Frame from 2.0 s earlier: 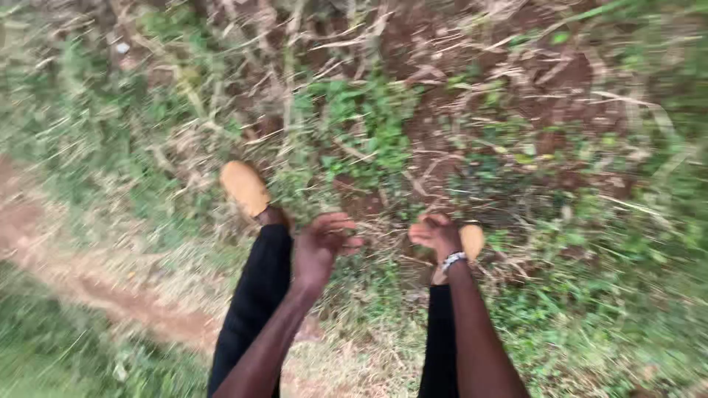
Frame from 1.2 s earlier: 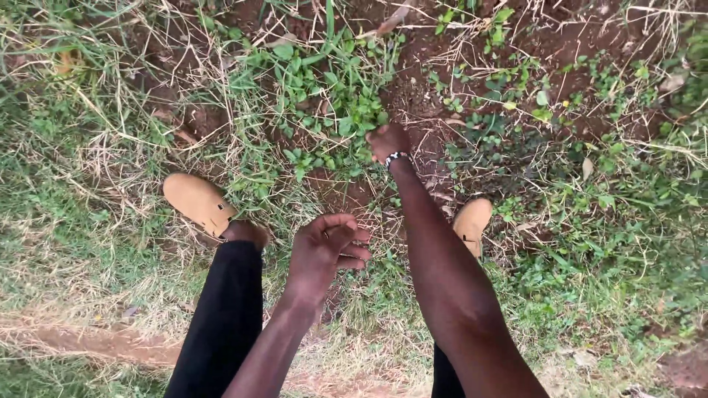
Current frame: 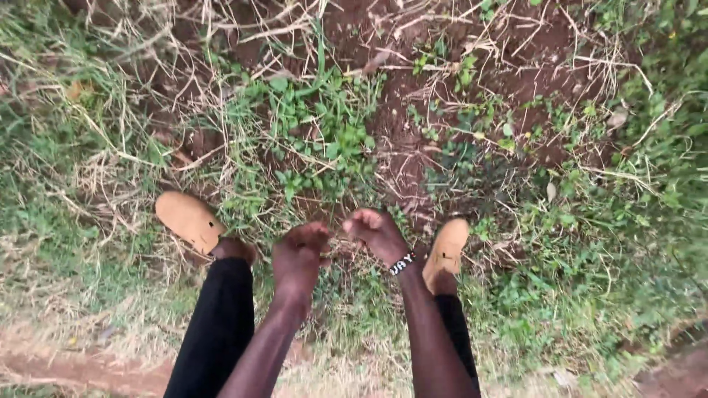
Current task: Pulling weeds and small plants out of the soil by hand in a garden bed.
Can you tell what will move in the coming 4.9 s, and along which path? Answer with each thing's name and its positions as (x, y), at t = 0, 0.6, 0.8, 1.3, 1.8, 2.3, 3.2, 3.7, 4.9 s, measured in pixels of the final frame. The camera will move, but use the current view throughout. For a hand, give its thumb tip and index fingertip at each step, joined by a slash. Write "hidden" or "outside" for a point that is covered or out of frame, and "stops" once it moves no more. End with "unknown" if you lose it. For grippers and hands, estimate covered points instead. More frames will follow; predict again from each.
bunch of thin stems and green weeds: (321, 241) (281, 257) (237, 287) (231, 331) (252, 229) (260, 124) (275, 160) (281, 131) (256, 171)
left hand: (321, 233)/(324, 227) (273, 248)/(273, 229) (232, 264)/(239, 255) (219, 312)/(231, 304) (237, 210)/(259, 189) (241, 105)/(259, 80) (265, 148)/(278, 137) (272, 124)/(282, 124) (241, 160)/(264, 154)
right hand: (347, 225)/(349, 227) (392, 234)/(393, 215) (439, 238)/(438, 227) (379, 190)/(377, 195) (346, 160)/(340, 142) (366, 154)/(381, 158) (321, 145)/(325, 141) (301, 150)/(308, 133) (361, 118)/(382, 120)

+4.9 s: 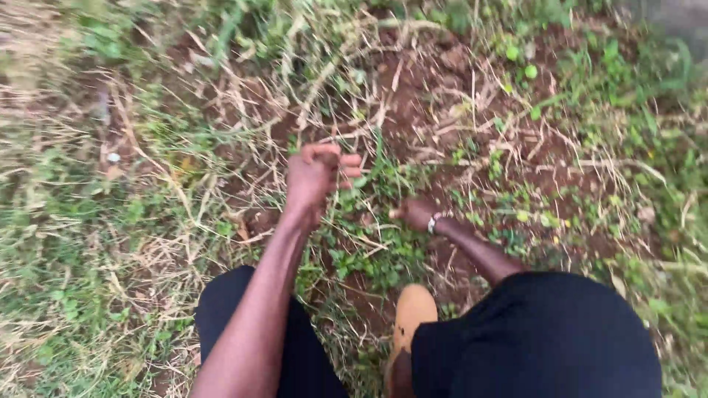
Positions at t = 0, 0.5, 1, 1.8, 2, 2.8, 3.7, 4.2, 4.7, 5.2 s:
bunch of thin stems and green weeds: (337, 170) (353, 159) (331, 158) (321, 161) (316, 166) (390, 178) (340, 175) (307, 153) (311, 153) (311, 158)
left hand: (330, 157)/(345, 155) (342, 143)/(352, 139) (317, 138)/(327, 134) (309, 143)/(318, 140) (306, 147)/(316, 144) (389, 172)/(395, 171) (331, 157)/(348, 157) (298, 138)/(310, 125) (299, 140)/(313, 126) (303, 144)/(317, 133)
right hand: (391, 215)/(407, 219) (471, 189)/(472, 182) (432, 207)/(432, 209) (414, 184)/(412, 195) (412, 184)/(411, 194) (404, 183)/(400, 189) (380, 186)/(382, 188) (409, 213)/(419, 216) (410, 184)/(419, 188) (408, 194)/(403, 198)

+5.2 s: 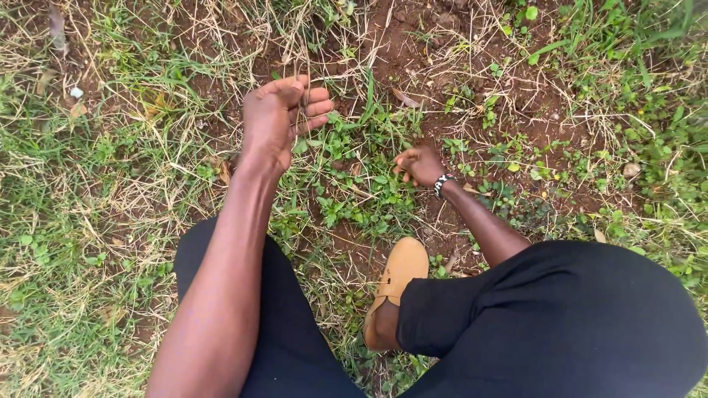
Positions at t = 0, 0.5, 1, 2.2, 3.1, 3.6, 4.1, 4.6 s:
bunch of thin stems and green weeds: (303, 106) (304, 110) (314, 113) (345, 121) (340, 120) (341, 114) (338, 106) (305, 103)
left hand: (295, 88)/(311, 77) (295, 92)/(311, 81) (302, 97)/(318, 89) (346, 103)/(353, 111) (332, 98)/(351, 95) (336, 94)/(353, 93) (331, 85)/(349, 85) (309, 69)/(314, 68)
right hand: (402, 158)/(396, 161) (400, 168)/(398, 172) (401, 165)/(401, 170) (380, 139)/(382, 145) (354, 213)/(371, 210) (370, 201)/(381, 205) (400, 171)/(395, 179) (365, 172)/(368, 172)

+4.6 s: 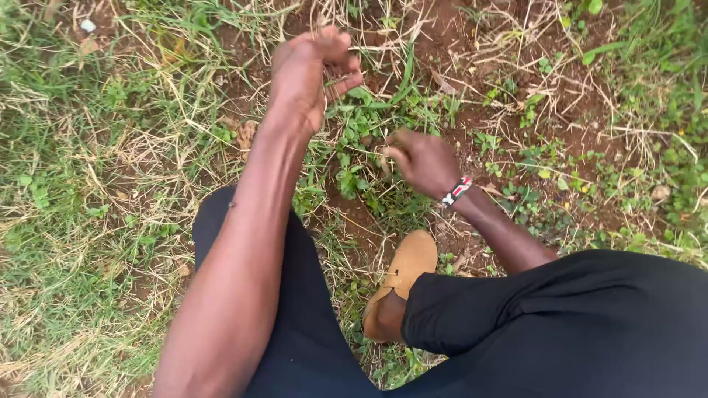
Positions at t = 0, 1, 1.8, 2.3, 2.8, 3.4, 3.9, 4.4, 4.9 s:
bunch of thin stems and green weeds: (334, 69) (361, 86) (351, 90) (393, 119) (435, 159) (417, 150) (416, 147) (421, 148) (428, 155)
left hand: (344, 30)/(348, 30) (369, 53)/(378, 58) (355, 63)/(363, 56) (395, 96)/(407, 87) (423, 146)/(443, 137) (434, 115)/(435, 128) (432, 115)/(435, 121) (440, 119)/(442, 122) (445, 130)/(446, 135)
right hand: (386, 151)/(388, 152) (432, 169)/(433, 167) (413, 171)/(422, 182) (452, 154)/(446, 164) (521, 128)/(513, 130) (462, 154)/(479, 164) (480, 158)/(489, 169) (480, 180)/(490, 198) (475, 177)/(484, 189)

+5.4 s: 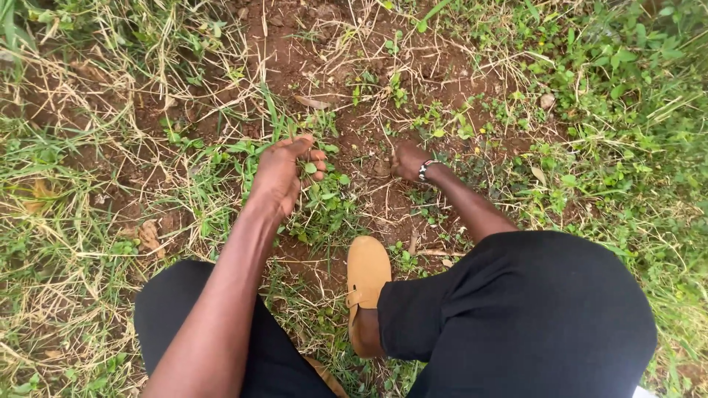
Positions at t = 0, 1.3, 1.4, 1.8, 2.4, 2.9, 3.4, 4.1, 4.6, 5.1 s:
bunch of thin stems and green weeds: (308, 165) (272, 165) (270, 165) (256, 168) (255, 171) (280, 171) (269, 174) (236, 178) (238, 178) (245, 175)
left hand: (306, 140)/(313, 142) (265, 119)/(278, 128) (263, 120)/(274, 128) (250, 124)/(259, 128) (246, 127)/(255, 135) (258, 132)/(274, 138) (267, 140)/(273, 139) (226, 139)/(235, 139) (232, 138)/(239, 139) (233, 130)/(243, 131)
right hand: (396, 167)/(409, 167) (356, 165)/(352, 171) (345, 162)/(349, 171) (340, 178)/(339, 183) (343, 181)/(345, 181) (304, 148)/(305, 146) (342, 140)/(341, 147) (340, 151)/(345, 154) (339, 150)/(345, 157) (350, 145)/(350, 150)

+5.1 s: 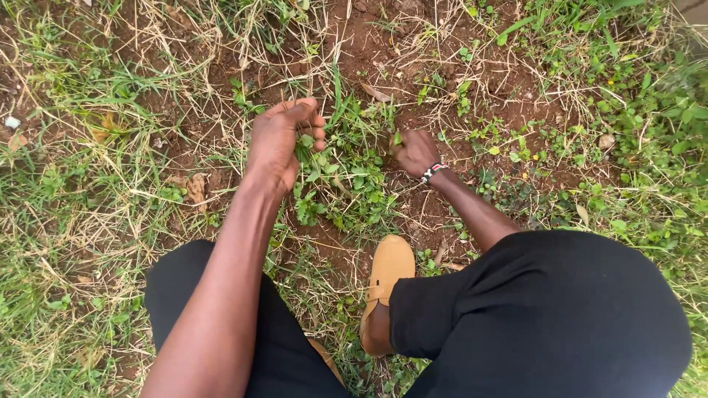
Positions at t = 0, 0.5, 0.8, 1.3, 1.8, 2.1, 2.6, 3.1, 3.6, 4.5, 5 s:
bunch of thin stems and green weeds: (309, 149) (363, 174) (338, 160) (326, 157) (336, 156) (337, 158) (310, 148) (256, 128) (271, 133) (380, 159) (333, 148)
left hand: (309, 104)/(317, 107) (349, 121)/(364, 136) (338, 119)/(347, 121) (326, 121)/(334, 122) (324, 113)/(332, 121) (325, 110)/(329, 123) (303, 129)/(300, 102) (243, 115)/(236, 83) (258, 121)/(257, 87) (375, 113)/(397, 130) (319, 115)/(325, 111)
right hand: (398, 146)/(397, 151) (385, 153)/(374, 117) (396, 143)/(394, 152) (382, 161)/(392, 166) (360, 136)/(371, 149) (343, 141)/(354, 152) (390, 103)/(387, 101) (369, 136)/(353, 112) (363, 141)/(373, 151) (381, 142)/(389, 135) (391, 135)/(394, 112)

